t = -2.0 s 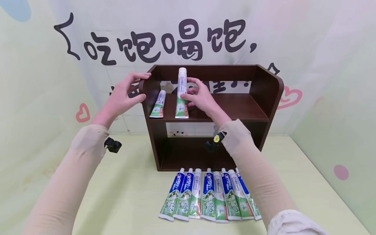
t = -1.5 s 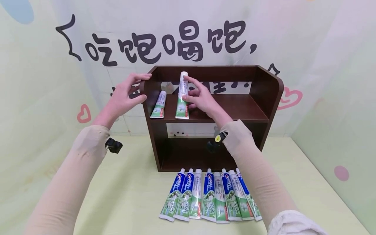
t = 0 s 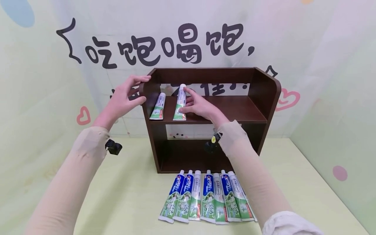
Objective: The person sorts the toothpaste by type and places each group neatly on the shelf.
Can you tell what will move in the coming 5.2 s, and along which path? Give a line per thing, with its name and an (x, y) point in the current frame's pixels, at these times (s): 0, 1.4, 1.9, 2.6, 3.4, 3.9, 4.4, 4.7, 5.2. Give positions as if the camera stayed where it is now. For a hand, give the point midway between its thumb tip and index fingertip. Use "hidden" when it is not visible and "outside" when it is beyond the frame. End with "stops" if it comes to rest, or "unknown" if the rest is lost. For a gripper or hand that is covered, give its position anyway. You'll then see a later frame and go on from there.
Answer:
right hand: (175, 98) (176, 104) (176, 104) (176, 104) (176, 104) (177, 100) (186, 106) (197, 114) (211, 133)

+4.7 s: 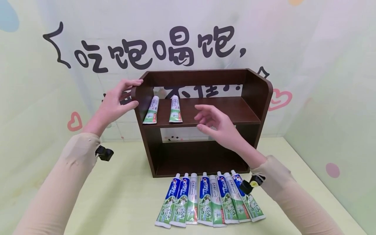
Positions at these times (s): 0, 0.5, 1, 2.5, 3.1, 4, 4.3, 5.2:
right hand: (190, 117) (205, 135) (214, 148) (223, 174) (224, 180) (226, 189) stops

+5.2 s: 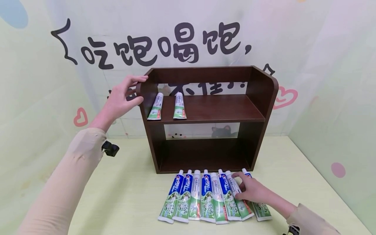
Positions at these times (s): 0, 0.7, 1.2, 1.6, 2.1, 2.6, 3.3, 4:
white and green toothpaste tube: (237, 195) (237, 195) (237, 195) (237, 195) (238, 190) (236, 177) (224, 157) (215, 118)
right hand: (226, 187) (226, 186) (226, 185) (227, 185) (227, 180) (226, 167) (215, 147) (209, 110)

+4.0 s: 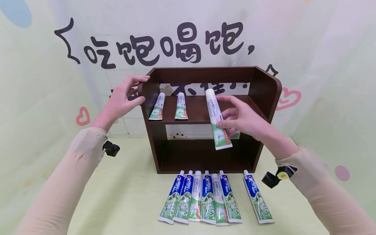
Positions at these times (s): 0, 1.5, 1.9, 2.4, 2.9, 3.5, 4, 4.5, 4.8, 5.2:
white and green toothpaste tube: (217, 119) (207, 99) (206, 101) (205, 102) (205, 104) stops
right hand: (211, 110) (202, 94) (200, 97) (199, 100) (198, 101) (198, 104) stops

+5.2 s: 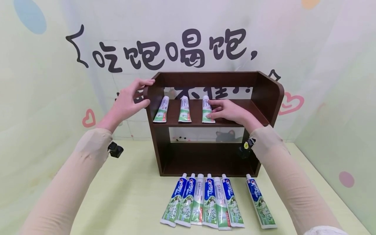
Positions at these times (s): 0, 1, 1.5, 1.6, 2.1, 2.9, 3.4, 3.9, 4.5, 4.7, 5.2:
right hand: (201, 108) (201, 108) (203, 102) (204, 100) (204, 104) (205, 139) (205, 155) (205, 167) (206, 182) (207, 185) (211, 190)

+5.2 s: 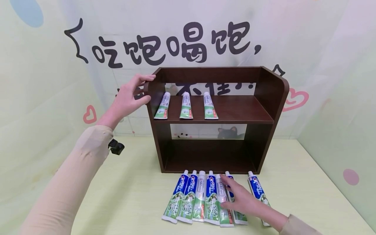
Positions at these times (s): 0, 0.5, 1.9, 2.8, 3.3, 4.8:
white and green toothpaste tube: (223, 200) (223, 200) (223, 200) (226, 189) (231, 170) (236, 93)
blue and green Crest toothpaste tube: (236, 198) (240, 199) (246, 198) stops
right hand: (212, 188) (218, 188) (212, 191) (215, 177) (220, 158) (231, 86)

